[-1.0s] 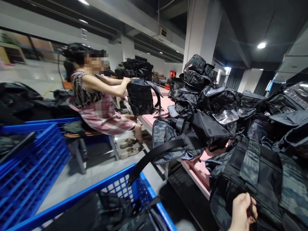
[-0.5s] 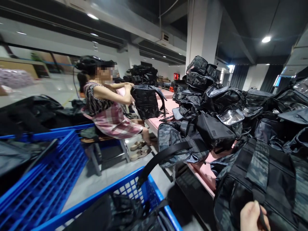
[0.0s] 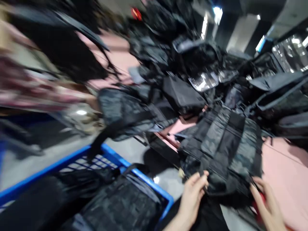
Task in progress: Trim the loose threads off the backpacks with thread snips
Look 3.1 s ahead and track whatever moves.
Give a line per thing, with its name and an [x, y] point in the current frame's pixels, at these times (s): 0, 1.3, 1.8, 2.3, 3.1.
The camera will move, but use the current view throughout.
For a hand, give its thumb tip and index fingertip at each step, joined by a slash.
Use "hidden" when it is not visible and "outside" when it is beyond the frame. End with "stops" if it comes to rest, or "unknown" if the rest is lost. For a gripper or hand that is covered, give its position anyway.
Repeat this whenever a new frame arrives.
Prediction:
black and camouflage backpack: [224, 154] [233, 151] [229, 147] [231, 151] [230, 145]
red-handled thread snips: [260, 202] [217, 178] hidden hidden [227, 179]
left hand: [207, 179]/[208, 176] [212, 181]/[212, 183] [211, 183]/[211, 186] [209, 182]/[204, 180] [215, 179]/[215, 181]
right hand: [255, 193]/[253, 182] [220, 180]/[214, 174] unknown

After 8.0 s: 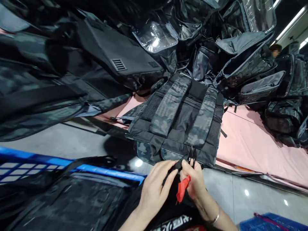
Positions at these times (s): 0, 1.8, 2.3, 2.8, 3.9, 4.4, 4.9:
black and camouflage backpack: [180, 119] hidden [211, 129] [203, 122] [197, 116] stops
red-handled thread snips: [188, 175] hidden [277, 156] hidden [225, 160] [220, 156] [218, 156]

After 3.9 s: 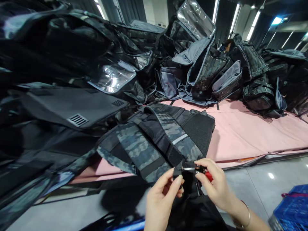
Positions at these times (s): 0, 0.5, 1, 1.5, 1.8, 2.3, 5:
red-handled thread snips: [201, 171] [194, 170] [193, 171] [196, 169] [199, 170] [204, 183] hidden
left hand: [181, 177]/[179, 169] [184, 180]/[182, 172] [187, 181]/[185, 173] [187, 181]/[185, 173] [180, 179]/[180, 171] [194, 195]/[191, 184] unknown
right hand: [199, 174]/[195, 164] [198, 172]/[191, 169] [196, 174]/[189, 169] [198, 173]/[191, 170] [198, 172]/[194, 168] [191, 179]/[191, 180] unknown

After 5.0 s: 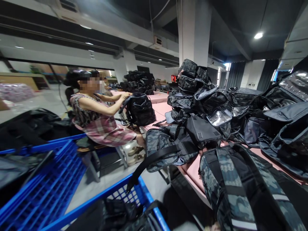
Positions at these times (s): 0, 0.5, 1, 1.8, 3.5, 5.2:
black and camouflage backpack: hidden hidden [254, 196] [251, 186] [261, 191] [245, 206]

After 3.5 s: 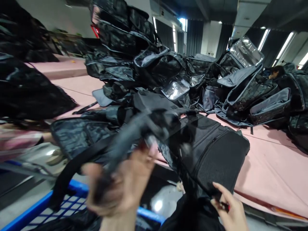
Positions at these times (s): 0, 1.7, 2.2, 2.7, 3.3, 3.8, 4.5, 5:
black and camouflage backpack: [205, 154] [200, 163] [204, 164] [203, 159] stops
red-handled thread snips: [224, 207] [260, 196] [261, 197] [252, 167] [201, 139] [197, 138] [181, 145] [180, 146]
right hand: [215, 200]/[213, 187] [254, 189]/[250, 183] [254, 189]/[251, 183] [241, 158]/[240, 154] [197, 129]/[197, 131] [193, 135]/[193, 134] [179, 146]/[180, 144] [179, 145]/[180, 145]

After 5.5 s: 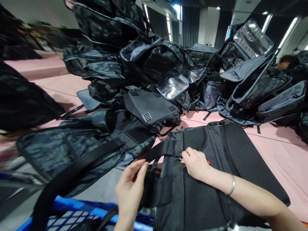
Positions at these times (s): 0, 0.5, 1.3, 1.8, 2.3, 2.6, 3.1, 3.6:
black and camouflage backpack: [212, 176] [212, 178] [212, 177] [213, 178] [213, 177] [212, 180] [217, 180] [209, 176]
red-handled thread snips: [183, 160] [185, 159] [183, 163] [183, 162] [185, 161] [187, 172] [186, 172] [183, 178]
left hand: [147, 165]/[144, 162] [174, 167]/[171, 167] [174, 168]/[170, 170] [169, 168]/[169, 172] [175, 175]/[175, 179] [166, 177]/[166, 181] [175, 177]/[175, 178] [170, 182]/[172, 183]
right hand: [183, 161]/[184, 159] [185, 160]/[184, 159] [183, 163]/[184, 160] [183, 163]/[184, 161] [183, 163]/[184, 160] [186, 174]/[187, 171] [188, 173]/[188, 171] [187, 177]/[184, 177]

